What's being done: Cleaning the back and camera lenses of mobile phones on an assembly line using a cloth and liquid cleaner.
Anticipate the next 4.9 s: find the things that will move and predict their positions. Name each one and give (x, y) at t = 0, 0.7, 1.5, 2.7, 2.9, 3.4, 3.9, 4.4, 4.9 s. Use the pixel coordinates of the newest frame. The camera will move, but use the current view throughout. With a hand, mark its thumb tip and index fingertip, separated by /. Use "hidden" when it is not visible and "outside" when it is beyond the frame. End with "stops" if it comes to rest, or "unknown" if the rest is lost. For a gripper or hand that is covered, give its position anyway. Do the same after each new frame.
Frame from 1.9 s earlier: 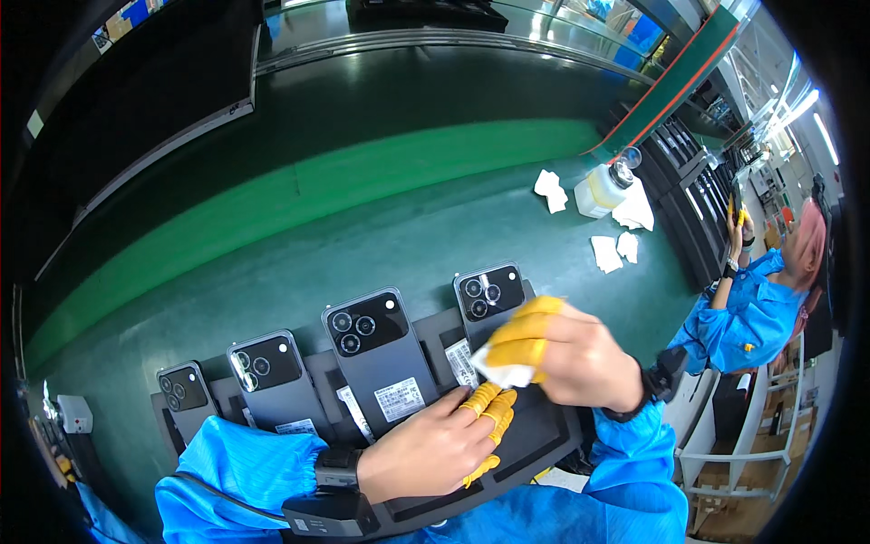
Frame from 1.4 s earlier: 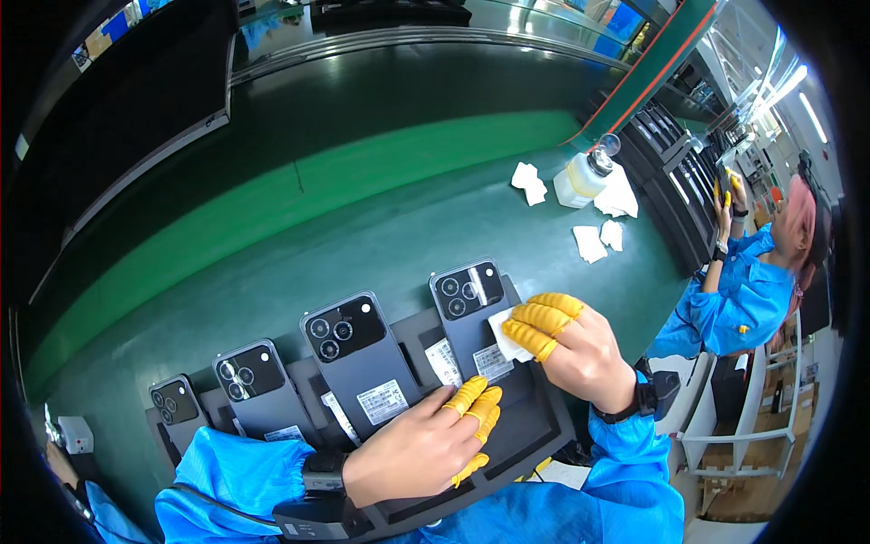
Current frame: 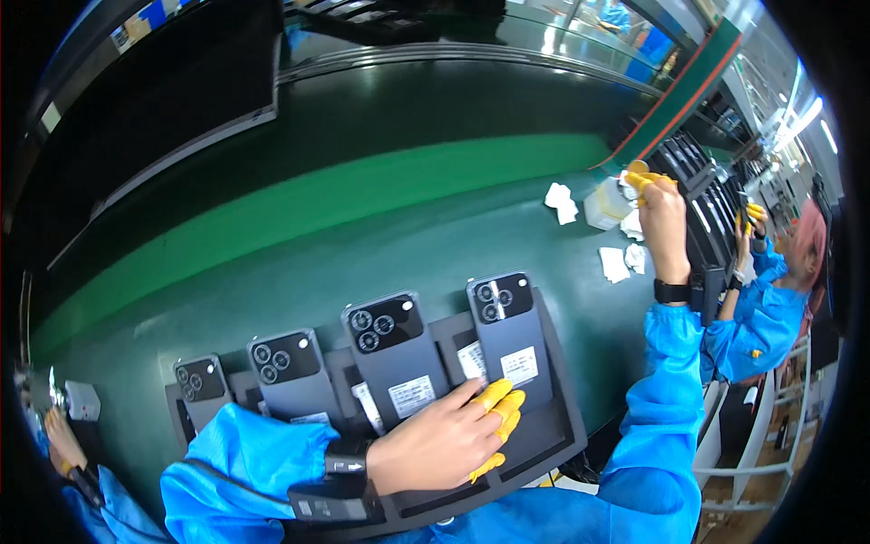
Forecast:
white cleaning cloth: (627, 181) (373, 338) (428, 344) (379, 343) (418, 367) (395, 340) (406, 296) (425, 321) (376, 343)
left hand: (496, 456)/(507, 416) (414, 482)/(419, 441) (406, 479)/(421, 443) (405, 475)/(416, 446) (410, 474)/(420, 446) (411, 467)/(423, 443) (409, 472)/(424, 440) (404, 473)/(419, 442) (405, 473)/(417, 444)
right hand: (642, 197)/(637, 189) (419, 350)/(378, 331) (456, 365)/(434, 343) (433, 379)/(393, 354) (454, 385)/(426, 364) (427, 352)/(402, 333) (439, 307)/(412, 285) (458, 328)/(434, 308) (408, 357)/(389, 335)

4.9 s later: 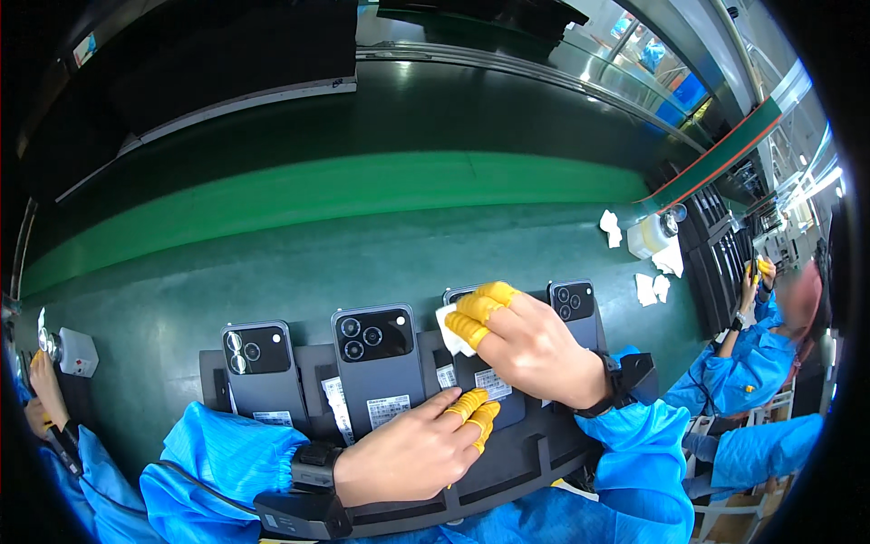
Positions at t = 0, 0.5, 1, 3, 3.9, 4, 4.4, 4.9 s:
white cleaning cloth: (451, 330) (484, 300) (459, 337) (484, 330) (458, 329) (464, 297) (462, 302) (476, 321)
right hand: (481, 346)/(468, 324) (511, 313)/(498, 287) (492, 352)/(474, 324) (504, 345)/(487, 320) (486, 344)/(465, 315) (490, 322)/(477, 296) (492, 323)/(473, 296) (503, 337)/(489, 312)

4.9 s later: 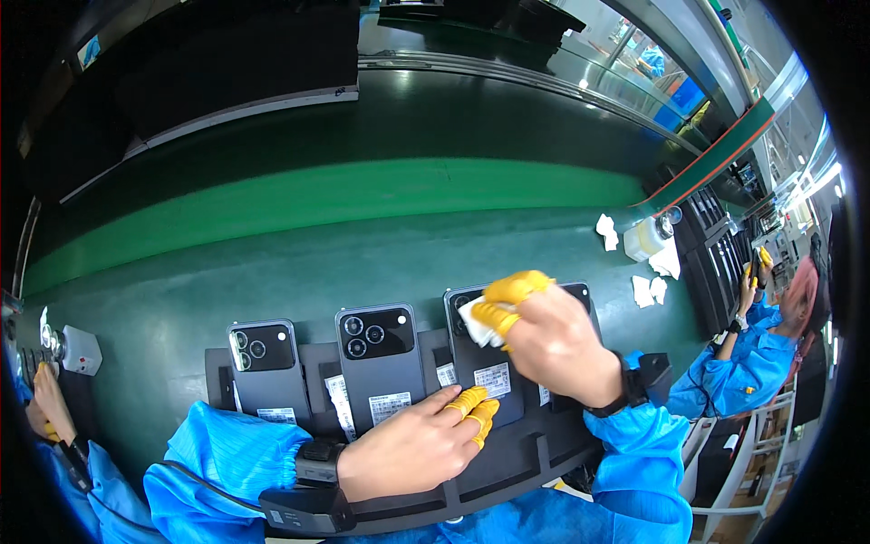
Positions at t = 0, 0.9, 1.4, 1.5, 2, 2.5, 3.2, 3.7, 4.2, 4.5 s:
white cleaning cloth: (476, 322) (482, 313) (494, 344) (477, 336) (509, 318) (489, 296) (470, 339) (483, 370) (534, 335) (502, 328)
right hand: (503, 338)/(489, 313) (511, 321)/(492, 305) (518, 352)/(501, 331) (501, 350)/(483, 325) (532, 327)/(514, 304) (511, 326)/(497, 302) (497, 351)/(479, 324) (508, 384)/(491, 362) (560, 349)/(543, 330) (523, 354)/(513, 331)

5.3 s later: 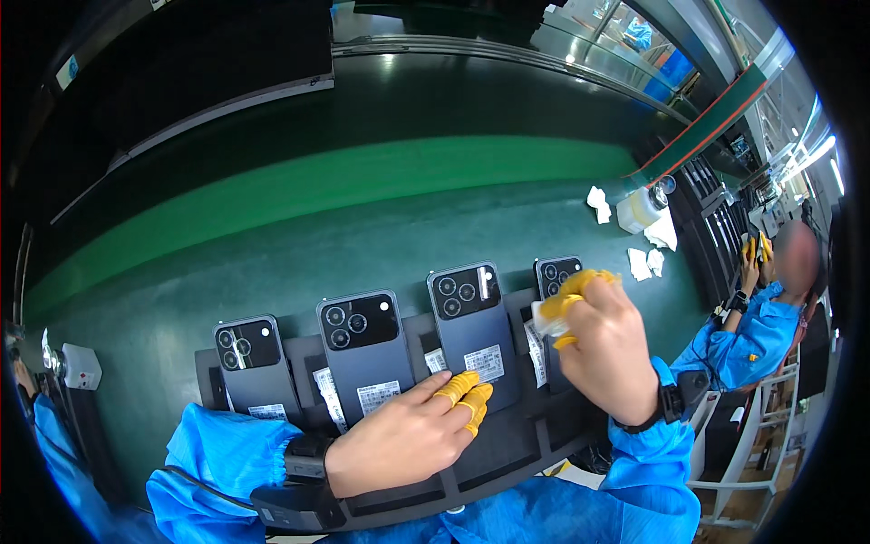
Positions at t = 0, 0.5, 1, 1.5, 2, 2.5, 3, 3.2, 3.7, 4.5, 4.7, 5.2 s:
white cleaning cloth: (545, 320) (475, 326) (542, 304) (406, 307) (426, 312) (452, 342) (434, 318) (418, 331) (435, 321) (437, 361) (414, 339) (484, 336)
black tray of phones: (424, 403) (424, 403) (474, 393) (491, 386) stops
left hand: (451, 442)/(472, 412) (446, 445)/(472, 414) (521, 411)/(523, 383) (454, 458)/(462, 424) (446, 456)/(460, 422) (450, 454)/(461, 426) (456, 449)/(467, 422) (456, 451)/(468, 426) (458, 445)/(470, 419) (456, 446)/(459, 428) (455, 445)/(460, 425) (458, 442)/(467, 417)
right hand: (573, 333)/(562, 318) (506, 343)/(493, 320) (568, 330)/(553, 290) (449, 328)/(418, 305) (465, 335)/(433, 314) (494, 374)/(475, 353) (470, 325)/(457, 311) (445, 345)/(439, 327) (473, 327)/(443, 308) (473, 379)/(443, 352) (454, 360)/(426, 333) (517, 344)/(489, 325)

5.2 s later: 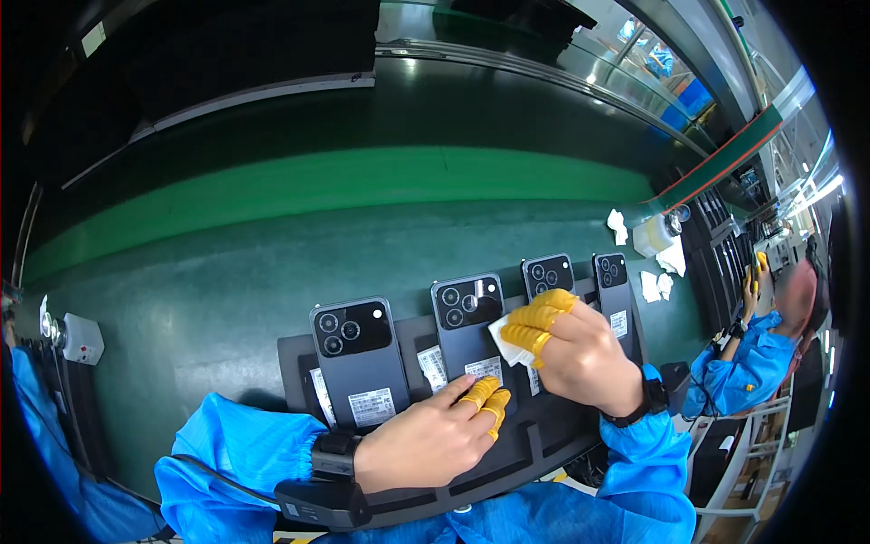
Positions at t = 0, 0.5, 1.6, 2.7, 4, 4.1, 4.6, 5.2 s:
white cleaning cloth: (508, 343) (559, 284) (511, 306) (477, 291) (341, 345) (382, 369) (356, 345) (349, 284)
left hand: (472, 445)/(482, 421) (470, 450)/(483, 421) (407, 460)/(427, 423) (432, 475)/(432, 430) (389, 473)/(417, 426) (390, 474)/(418, 427) (398, 466)/(420, 422) (394, 463)/(424, 424)
right hand: (538, 353)/(516, 332) (577, 301)/(573, 285) (539, 320)/(522, 300) (514, 308)/(504, 293) (396, 380)/(373, 360) (422, 395)/(401, 376) (384, 360)/(366, 337) (385, 307)/(378, 296)

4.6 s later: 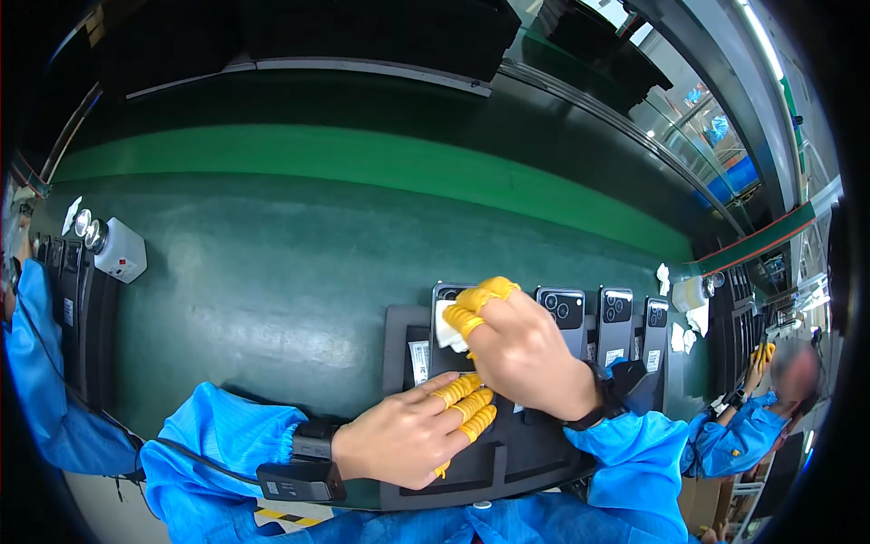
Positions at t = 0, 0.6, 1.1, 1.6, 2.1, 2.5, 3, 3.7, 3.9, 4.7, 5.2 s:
white cleaning cloth: (449, 326) (455, 269) (442, 298) (447, 321) (438, 329) (485, 372) (465, 381) (456, 312) (477, 325) (647, 390) (796, 194)
left hand: (445, 452)/(481, 412) (444, 449)/(483, 414) (429, 458)/(482, 412) (430, 455)/(479, 413) (426, 457)/(463, 425) (427, 456)/(466, 420) (426, 457)/(462, 421) (433, 449)/(473, 412) (430, 458)/(468, 419) (409, 443)/(463, 412) (392, 438)/(444, 420)
right hand: (472, 345)/(462, 320) (483, 297)/(480, 285) (474, 314)/(462, 296) (481, 335)/(456, 315) (481, 341)/(465, 330) (519, 375)/(499, 359) (498, 386)/(488, 376) (503, 338)/(482, 309) (502, 356)/(485, 329) (657, 403)/(655, 379) (798, 214)/(800, 185)

